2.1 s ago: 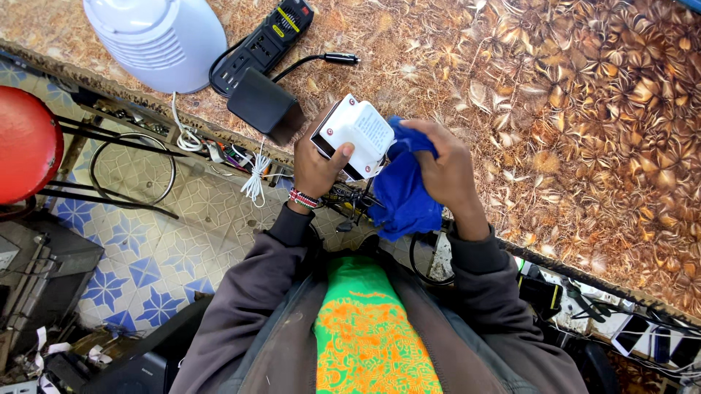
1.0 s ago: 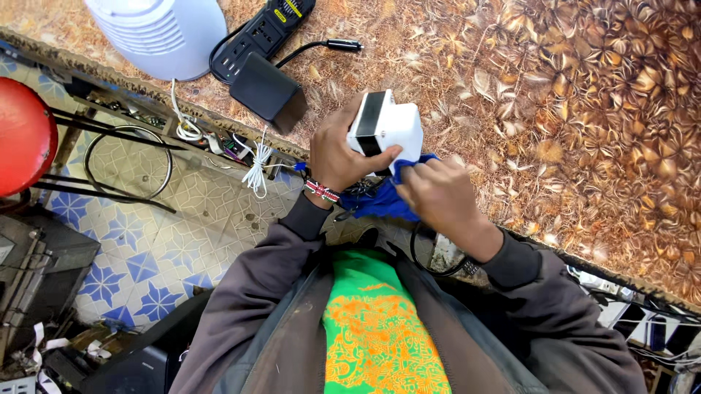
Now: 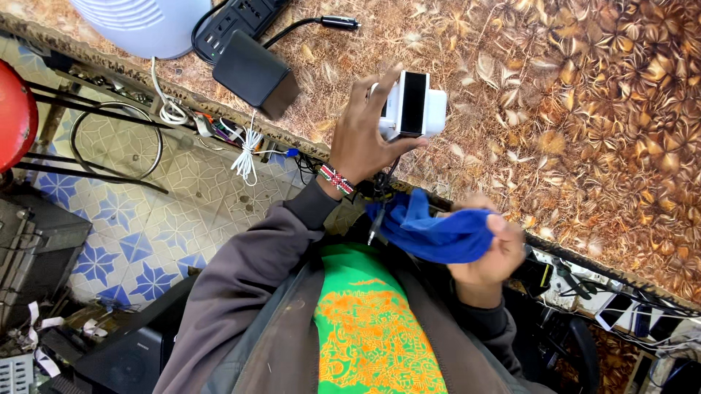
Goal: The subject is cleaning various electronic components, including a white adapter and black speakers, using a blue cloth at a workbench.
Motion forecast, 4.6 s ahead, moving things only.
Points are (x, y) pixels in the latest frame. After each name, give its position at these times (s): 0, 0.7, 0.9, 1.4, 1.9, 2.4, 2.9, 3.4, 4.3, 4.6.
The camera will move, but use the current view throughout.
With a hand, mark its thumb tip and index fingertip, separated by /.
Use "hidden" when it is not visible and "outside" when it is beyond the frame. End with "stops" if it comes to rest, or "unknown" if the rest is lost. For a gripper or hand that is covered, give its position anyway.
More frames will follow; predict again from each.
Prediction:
blue cloth: (433, 230) (295, 213) (249, 197) (241, 260) (216, 289) (234, 261) (216, 278) (223, 278) (326, 194) (359, 161)
small black speaker with gray back: hidden outside outside outside outside outside outside outside (215, 249) (218, 236)
left hand: (427, 141)/(395, 68) (302, 233)/(304, 231) (259, 232)/(258, 210) (229, 279)/(234, 269) (213, 307)/(216, 296) outside outside outside (135, 274)/(165, 236) (136, 240)/(175, 209)
right hand: (495, 220)/(462, 210) (310, 226)/(301, 197) (264, 244)/(268, 173) (286, 229)/(282, 227) (268, 291)/(237, 248) (237, 246)/(229, 235) (220, 268)/(213, 252) (220, 264)/(213, 256) (332, 184)/(356, 175) (372, 176)/(377, 161)

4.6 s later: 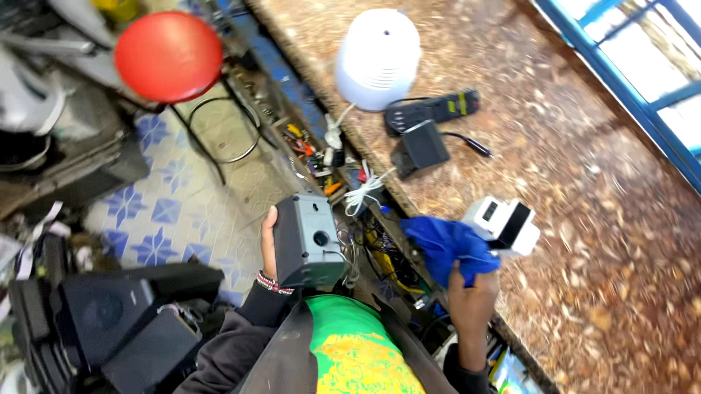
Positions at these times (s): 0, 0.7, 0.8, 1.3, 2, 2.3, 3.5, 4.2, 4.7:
white adapter with black band: (502, 227) (502, 227) (516, 218) (523, 220) stops
blue cloth: (451, 247) (464, 259) (476, 266) (548, 276) (419, 247) (413, 263) (438, 283) (439, 270) (420, 292)
small black speaker with gray back: (310, 241) (326, 234) (327, 236) (297, 244) (383, 238) (388, 234) (399, 252) (424, 237) (412, 244)
left hand: (273, 208)/(309, 204) (312, 193)/(345, 198) (311, 198)/(341, 196) (270, 207)/(300, 210) (401, 239)/(391, 201) (395, 228)/(388, 195) (420, 276)/(398, 197) (434, 271)/(409, 212) (422, 273)/(413, 228)
right hand: (457, 264)/(465, 255) (487, 265)/(488, 265) (504, 267)/(502, 263) (575, 283)/(612, 274) (403, 268)/(427, 236) (388, 303)/(410, 266) (441, 298)/(444, 269) (409, 276)/(428, 247) (453, 266)/(439, 279)

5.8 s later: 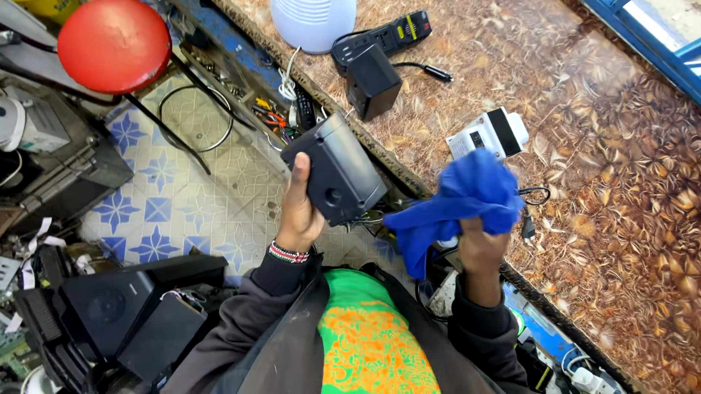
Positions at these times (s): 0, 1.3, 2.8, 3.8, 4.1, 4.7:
blue cloth: (462, 204) (411, 186) (412, 196) (389, 239) (401, 237) (401, 245)
small black speaker with gray back: (334, 171) (353, 175) (342, 175) (372, 177) (402, 138) (444, 107)
left hand: (301, 152)/(320, 144) (376, 192)/(346, 146) (350, 179)/(358, 168) (398, 226)/(355, 157) (435, 185)/(381, 117) (421, 160)/(396, 111)
right hand: (470, 205)/(468, 190) (380, 246)/(382, 222) (375, 250)/(377, 189) (420, 202)/(394, 192) (417, 228)/(403, 211) (418, 239)/(405, 222)

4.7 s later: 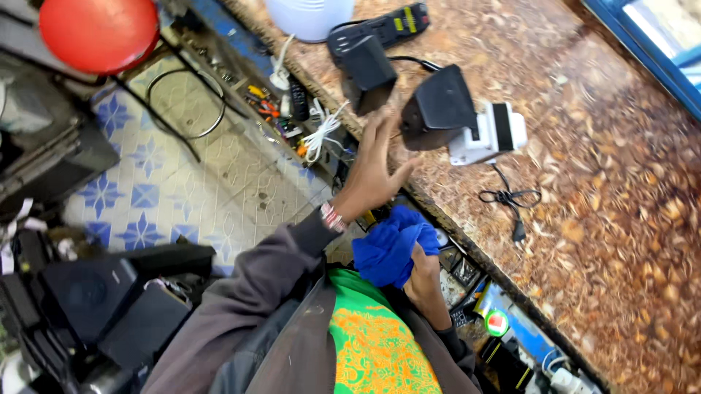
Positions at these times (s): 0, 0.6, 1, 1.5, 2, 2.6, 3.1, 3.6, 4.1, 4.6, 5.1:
blue cloth: (394, 246) (289, 245) (276, 224) (326, 208) (283, 217) (338, 215) (342, 191) (347, 183) (356, 192) (336, 204) (345, 177)
large black speaker with mesh grille: hidden outside outside outside outside outside (165, 250) (229, 206) (208, 216) (210, 207) (255, 228)
left hand: (418, 161)/(395, 110) (272, 248)/(267, 241) (173, 320)/(161, 326) outside outside outside (272, 243)/(199, 174) (304, 216)/(260, 152) (237, 220)/(207, 130) (156, 209)/(190, 175) (262, 206)/(271, 177)
right hand: (411, 241)/(399, 223) (277, 248)/(270, 241) (273, 201)/(258, 190) (339, 190)/(335, 185) (276, 200)/(271, 197) (349, 194)/(331, 180) (387, 161)/(378, 129) (383, 164)/(380, 122) (365, 191)/(362, 135) (316, 262)/(321, 188) (305, 218)/(308, 202)

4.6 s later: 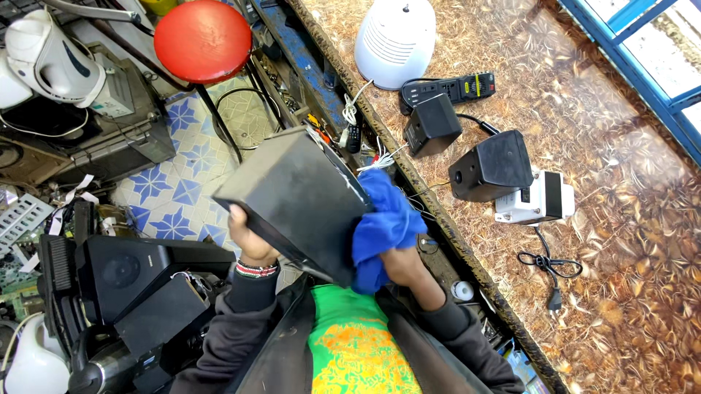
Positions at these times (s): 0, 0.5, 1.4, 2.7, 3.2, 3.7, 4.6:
blue cloth: (384, 227) (397, 205) (380, 199) (438, 215) (413, 212) (391, 221) (403, 209)
large black speaker with mesh grille: (296, 204) (332, 226) (337, 222) (322, 189) (343, 204) (325, 199) (330, 185)
left hand: (227, 201)/(262, 178) (314, 217)/(326, 194) (365, 265)/(369, 175) (324, 253)/(289, 149) (337, 262)/(314, 160) (296, 221)/(296, 183) (284, 216)/(261, 167)
right hand: (358, 274)/(372, 211) (353, 234)/(363, 219) (356, 269)/(360, 247) (468, 203)/(448, 199) (411, 210)/(387, 200) (465, 211)/(415, 178) (400, 209)/(382, 179)

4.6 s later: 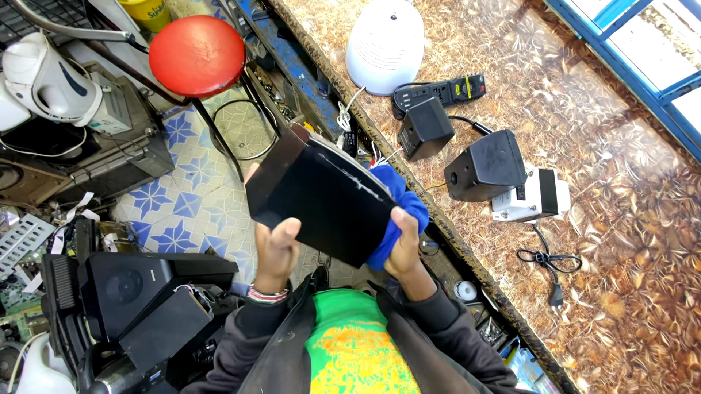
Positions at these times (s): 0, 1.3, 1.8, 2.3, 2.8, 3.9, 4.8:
blue cloth: (399, 214) (374, 245) (389, 233) (387, 234) (404, 231) (359, 249) (371, 245)
large black speaker with mesh grille: (321, 197) (300, 173) (309, 218) (315, 214) (346, 218) (300, 209) (292, 215)
left hand: (280, 227)/(255, 179) (287, 200)/(227, 175) (249, 197)/(290, 151) (286, 202)/(302, 202) (307, 188)/(314, 167) (267, 205)/(294, 187) (248, 219)/(274, 196)
right hand: (395, 214)/(377, 186) (390, 217)/(366, 212) (354, 263)/(358, 201) (349, 276)/(360, 205) (389, 212)/(378, 207) (346, 253)/(354, 198) (351, 215)/(353, 227)

